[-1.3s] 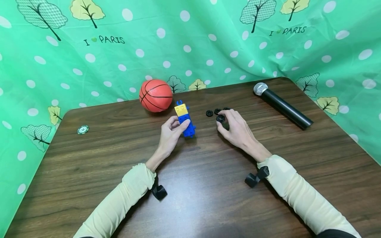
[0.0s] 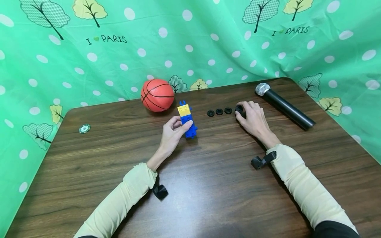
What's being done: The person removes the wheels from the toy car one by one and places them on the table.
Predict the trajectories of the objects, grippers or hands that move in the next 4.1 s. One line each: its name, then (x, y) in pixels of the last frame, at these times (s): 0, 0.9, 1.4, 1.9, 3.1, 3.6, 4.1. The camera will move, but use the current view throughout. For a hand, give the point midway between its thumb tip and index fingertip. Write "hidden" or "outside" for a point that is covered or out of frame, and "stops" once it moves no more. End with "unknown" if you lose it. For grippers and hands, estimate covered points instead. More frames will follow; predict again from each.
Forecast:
blue and yellow toy block car: (187, 120) (187, 120) (187, 120) (187, 120) (187, 134) stops
left hand: (194, 121) (194, 121) (194, 121) (194, 121) (195, 131) (190, 133) (181, 136)
right hand: (244, 108) (243, 108) (242, 107) (243, 107) (206, 129) (207, 134) (207, 134)

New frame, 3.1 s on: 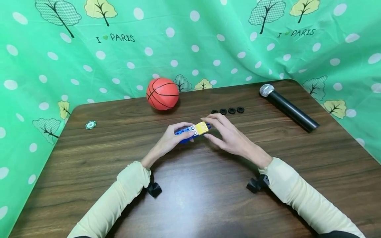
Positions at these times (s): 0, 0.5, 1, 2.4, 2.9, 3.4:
blue and yellow toy block car: (192, 132) (193, 133) (192, 133) (181, 124) stops
left hand: (200, 129) (194, 132) (185, 134) (176, 125) stops
right hand: (210, 128) (212, 133) (211, 133) (197, 122) (194, 120) (194, 121)

